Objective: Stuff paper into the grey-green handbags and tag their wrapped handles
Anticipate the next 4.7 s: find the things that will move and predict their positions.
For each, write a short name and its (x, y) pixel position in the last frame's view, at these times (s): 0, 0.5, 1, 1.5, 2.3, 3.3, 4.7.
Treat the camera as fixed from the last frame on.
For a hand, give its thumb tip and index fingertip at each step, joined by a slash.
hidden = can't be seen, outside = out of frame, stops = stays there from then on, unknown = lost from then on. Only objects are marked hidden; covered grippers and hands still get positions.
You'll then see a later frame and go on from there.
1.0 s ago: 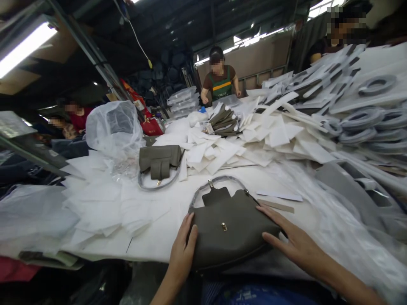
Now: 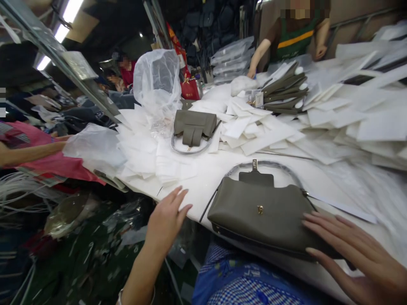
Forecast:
grey-green handbag: (267, 216) (261, 202) (259, 204) (265, 201) (262, 197) (265, 206) (262, 209)
thin white wrapping sheet: hidden hidden hidden hidden hidden (243, 139) (258, 180)
left hand: (189, 206)/(188, 192) (249, 227)/(263, 203) (249, 236)/(262, 218) (256, 233)/(259, 217) (202, 157)/(201, 152) (253, 169)/(252, 173) (242, 200)/(253, 193)
right hand: (311, 251)/(306, 223) (285, 237)/(276, 207) (278, 241)/(268, 213) (232, 188)/(226, 187) (238, 181)/(235, 187) (282, 168)/(255, 160) (285, 211)/(264, 199)

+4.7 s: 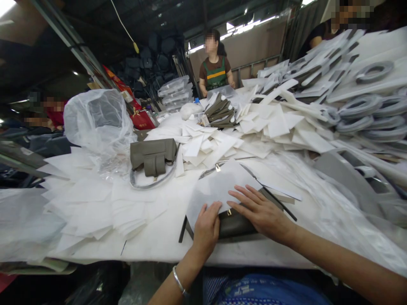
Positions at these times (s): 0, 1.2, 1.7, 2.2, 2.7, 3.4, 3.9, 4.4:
grey-green handbag: (234, 216) (229, 206) (229, 206) (229, 206) (229, 206) (229, 206) (229, 206) (228, 202)
thin white wrapping sheet: (221, 191) (226, 205) (227, 207) (228, 208) (228, 210) (230, 210) (226, 199) (225, 198)
left hand: (216, 216)/(223, 204) (228, 236)/(233, 220) (228, 222)/(221, 221) (230, 222)/(228, 203) (229, 222)/(228, 202) (231, 227)/(228, 203) (219, 207)/(216, 192) (221, 199)/(214, 190)
right hand: (249, 210)/(229, 207) (234, 243)/(224, 235) (233, 221)/(224, 204) (239, 216)/(229, 197) (244, 217)/(234, 214) (244, 219)/(230, 203) (242, 206)/(232, 191) (235, 193)/(236, 186)

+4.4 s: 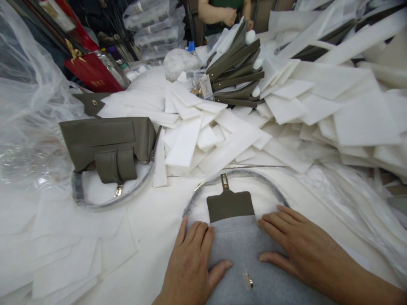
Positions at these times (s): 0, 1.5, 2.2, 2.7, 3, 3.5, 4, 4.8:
grey-green handbag: (242, 258) (242, 258) (246, 269) (247, 290) (249, 289) (246, 289) (243, 287) (251, 285)
thin white wrapping sheet: (240, 261) (243, 266) (258, 285) outside outside outside outside (255, 302)
left hand: (232, 262)/(218, 233) (243, 288)/(242, 258) outside/(250, 271) outside/(249, 282) outside/(243, 286) outside outside outside
right hand: (259, 255)/(256, 227) (255, 238)/(262, 234) (232, 202)/(229, 187) outside/(241, 302) (265, 302)/(243, 294) (259, 295)/(242, 283) (245, 286)/(245, 281) outside

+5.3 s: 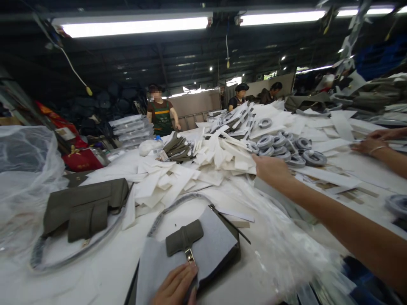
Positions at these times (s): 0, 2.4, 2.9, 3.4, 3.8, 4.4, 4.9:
grey-green handbag: (189, 252) hidden hidden hidden (189, 262) (191, 261) (191, 256)
thin white wrapping sheet: (189, 254) hidden hidden hidden (186, 262) (185, 264) (188, 259)
white foam tube: hidden hidden hidden (249, 301) outside hidden hidden
right hand: (257, 166)/(253, 158) outside unknown

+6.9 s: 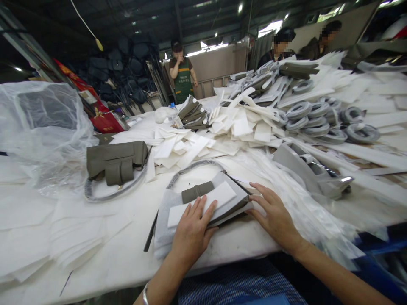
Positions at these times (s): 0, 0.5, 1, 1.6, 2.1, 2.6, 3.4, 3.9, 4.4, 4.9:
grey-green handbag: (203, 210) (201, 212) (199, 212) (197, 209) (195, 206) (193, 203) (190, 203) (191, 200) (193, 204) (199, 215)
thin white wrapping sheet: (198, 212) (195, 214) (193, 215) (187, 212) (185, 210) (182, 206) (181, 207) (182, 206) (187, 208) (197, 220)
white foam rectangle: (202, 205) (197, 209) (197, 209) (188, 209) (185, 207) (182, 204) (181, 202) (180, 201) (188, 203) (200, 214)
clear plastic strip: hidden hidden hidden hidden (284, 197) (289, 198) (247, 244) (239, 247) (232, 249) (218, 175)
left hand: (212, 226)/(215, 202) (214, 220)/(218, 203) (216, 219)/(223, 204) (212, 221)/(219, 207) (207, 217)/(209, 203) (205, 216)/(206, 201) (201, 212)/(197, 196) (199, 213)/(196, 196) (204, 218)/(209, 203) (215, 231)/(225, 220)
right hand: (250, 207)/(249, 199) (236, 209)/(223, 202) (250, 205)/(246, 188) (240, 202)/(237, 186) (296, 192)/(290, 192) (287, 184)/(289, 187) (240, 245)/(236, 244) unknown

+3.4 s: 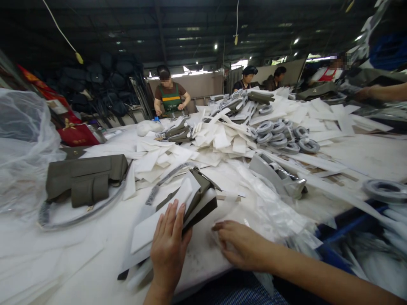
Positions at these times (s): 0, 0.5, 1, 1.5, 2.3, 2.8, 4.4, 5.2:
grey-green handbag: (175, 216) (176, 213) (178, 217) (185, 228) (188, 230) (189, 232) (179, 214) (179, 214)
thin white wrapping sheet: (165, 222) (166, 220) (171, 222) (182, 234) (187, 236) (186, 239) (180, 218) (180, 218)
white foam rectangle: (165, 216) (164, 215) (172, 217) (186, 227) (191, 228) (191, 231) (188, 220) (188, 220)
clear plastic strip: (232, 250) (225, 255) (219, 260) (202, 185) (199, 180) (217, 214) hidden hidden
grey-green handbag: hidden hidden hidden (170, 168) (170, 168) (170, 168) hidden (16, 188)
left hand: (186, 223)/(183, 205) (184, 224)/(182, 206) (189, 229)/(195, 212) (201, 242)/(210, 229) (208, 243)/(214, 231) (208, 245)/(216, 229) unknown

